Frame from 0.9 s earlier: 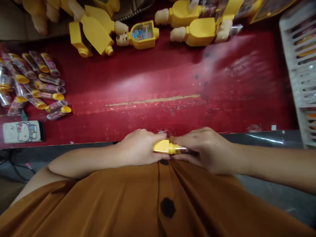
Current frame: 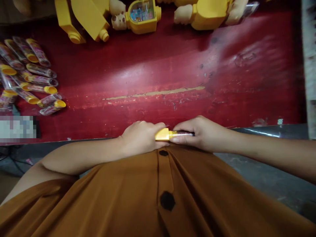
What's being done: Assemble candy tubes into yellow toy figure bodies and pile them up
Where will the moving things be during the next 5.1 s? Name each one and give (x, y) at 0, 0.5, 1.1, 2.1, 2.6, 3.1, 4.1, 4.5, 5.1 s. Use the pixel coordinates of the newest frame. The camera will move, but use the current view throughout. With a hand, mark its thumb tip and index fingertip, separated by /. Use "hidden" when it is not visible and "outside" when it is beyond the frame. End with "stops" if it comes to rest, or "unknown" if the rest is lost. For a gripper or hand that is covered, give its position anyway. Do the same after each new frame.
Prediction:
yellow toy figure body: (67, 16) (67, 16) (58, 18) (27, 17) (1, 16) (163, 99) (162, 140) (164, 140) (162, 124)
clear candy tube with yellow cap: hidden hidden hidden hidden hidden (272, 61) (182, 141) (181, 137) (179, 120)
left hand: (166, 144)/(161, 133) (166, 140)/(158, 131) (65, 24)/(53, 22) unknown
right hand: (169, 140)/(176, 142) (170, 136)/(175, 133) unknown

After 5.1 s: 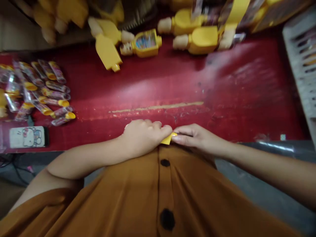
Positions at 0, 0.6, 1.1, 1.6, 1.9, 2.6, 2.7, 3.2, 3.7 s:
yellow toy figure body: (164, 138) (159, 121) (157, 129) (152, 126) (158, 133) (158, 155) (156, 151) (152, 132) (145, 137)
clear candy tube with yellow cap: (181, 135) (178, 121) (175, 130) (170, 127) (178, 133) (178, 153) (174, 149) (178, 123) (205, 115)
left hand: (160, 135)/(161, 134) (154, 116)/(156, 114) (158, 134)/(155, 127) (156, 136)/(152, 127) (161, 136)/(158, 130) (164, 162)/(157, 154) (163, 159)/(155, 149) (162, 136)/(160, 132) (155, 143)/(153, 135)
right hand: (171, 140)/(173, 147) (171, 120)/(171, 131) (162, 135)/(171, 129) (166, 134)/(164, 123) (167, 133)/(169, 136) (169, 156)/(175, 163) (166, 151)/(178, 160) (183, 112)/(181, 119) (215, 99)/(204, 109)

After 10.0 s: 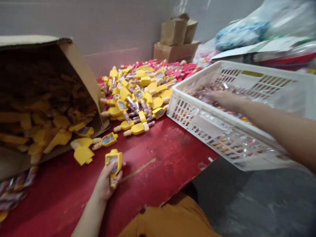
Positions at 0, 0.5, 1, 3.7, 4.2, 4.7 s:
yellow toy figure body: (114, 163) (127, 176) (130, 181) (135, 153) (123, 168) (124, 188)
clear candy tube with yellow cap: hidden (162, 176) (149, 166) hidden hidden (147, 162)
left hand: (118, 162)/(121, 162) (130, 177)/(133, 168) (132, 184)/(137, 175) (141, 161)/(128, 148) (124, 166)/(126, 158) (124, 189)/(131, 180)

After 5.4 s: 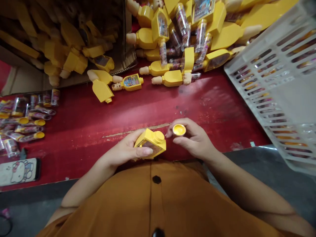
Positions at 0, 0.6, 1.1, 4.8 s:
yellow toy figure body: (151, 144) (153, 156) (159, 167) hidden
clear candy tube with yellow cap: (179, 130) (173, 155) (173, 166) hidden
left hand: (154, 152)/(157, 136) (164, 167)/(157, 160) (161, 175)/(155, 167) unknown
right hand: (172, 139)/(171, 129) (172, 161)/(168, 150) (165, 165)/(176, 176) unknown

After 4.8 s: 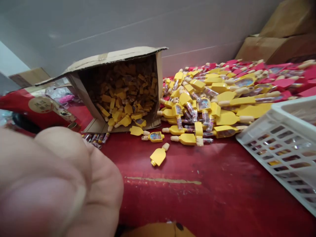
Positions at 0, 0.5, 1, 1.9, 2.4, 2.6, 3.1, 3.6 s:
yellow toy figure body: (158, 157) (157, 156) (138, 195) (165, 211) outside outside (163, 205) hidden
clear candy tube with yellow cap: hidden hidden outside (186, 214) outside outside (182, 206) (199, 107)

